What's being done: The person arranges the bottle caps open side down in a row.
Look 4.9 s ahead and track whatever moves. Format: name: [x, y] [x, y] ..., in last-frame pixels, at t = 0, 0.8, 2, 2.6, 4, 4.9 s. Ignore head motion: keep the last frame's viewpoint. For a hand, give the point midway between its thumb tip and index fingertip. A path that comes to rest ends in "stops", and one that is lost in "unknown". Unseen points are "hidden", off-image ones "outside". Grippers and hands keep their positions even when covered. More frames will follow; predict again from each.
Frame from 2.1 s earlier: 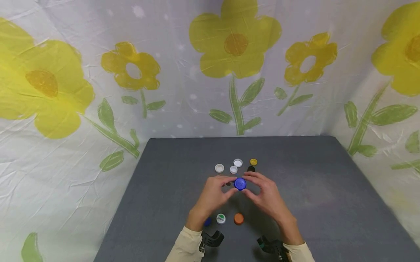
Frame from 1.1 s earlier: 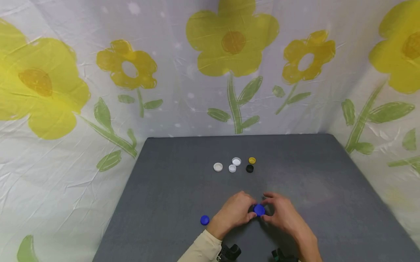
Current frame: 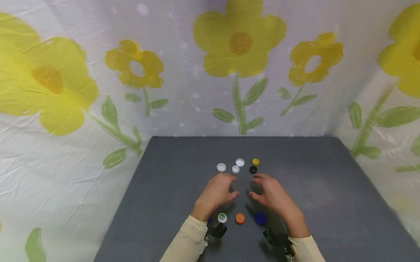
off-white bottle cap: [221, 167] [221, 167] [221, 167] [221, 167] [223, 176] [226, 173]
left hand: [234, 186] [215, 166] [215, 168] [215, 167] [218, 176] [220, 174]
right hand: [246, 187] [224, 164] [220, 169] [220, 167] [222, 176] [224, 174]

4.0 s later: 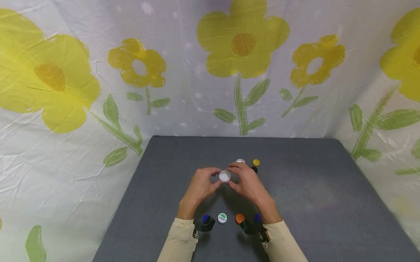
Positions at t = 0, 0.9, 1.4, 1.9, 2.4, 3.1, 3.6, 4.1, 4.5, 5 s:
off-white bottle cap: [224, 176] [227, 173] [225, 170] [224, 171] [223, 170] [211, 183] [208, 192] [208, 195] stops
left hand: [218, 177] [221, 174] [218, 171] [217, 172] [217, 171] [205, 185] [202, 193] [202, 195] [202, 188] [216, 169]
right hand: [223, 176] [225, 174] [226, 169] [223, 172] [221, 172] [209, 184] [207, 193] [207, 196] [210, 189] [230, 170]

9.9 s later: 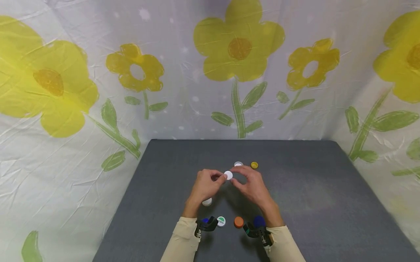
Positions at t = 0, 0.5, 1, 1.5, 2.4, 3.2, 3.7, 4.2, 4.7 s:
small white bottle cap: [228, 175] [225, 179] [221, 188] [221, 196] [222, 199] stops
left hand: [222, 176] [220, 181] [216, 188] [216, 197] [219, 179] [230, 164] [232, 166] stops
right hand: [227, 175] [224, 181] [219, 188] [219, 195] [229, 180] [239, 164] stops

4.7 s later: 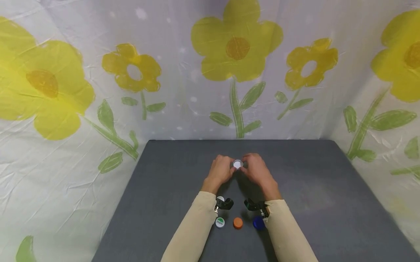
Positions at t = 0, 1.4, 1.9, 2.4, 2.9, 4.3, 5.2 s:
white bottle cap: [238, 164] [236, 177] [237, 176] [234, 171] [233, 172] [237, 185] [236, 197]
left hand: [232, 165] [229, 178] [231, 176] [227, 172] [226, 173] [230, 186] [229, 198]
right hand: [237, 165] [235, 178] [236, 177] [237, 170] [233, 172] [236, 186] [235, 198]

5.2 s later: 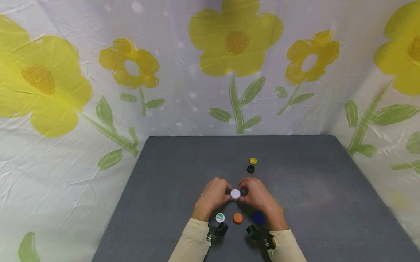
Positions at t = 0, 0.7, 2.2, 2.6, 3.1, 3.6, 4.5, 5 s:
left hand: [229, 194] [228, 195] [241, 164] [244, 164] [245, 167] [245, 166] [245, 165] [241, 172]
right hand: [235, 194] [233, 197] [251, 166] [252, 167] [251, 169] [251, 167] [250, 168] [246, 173]

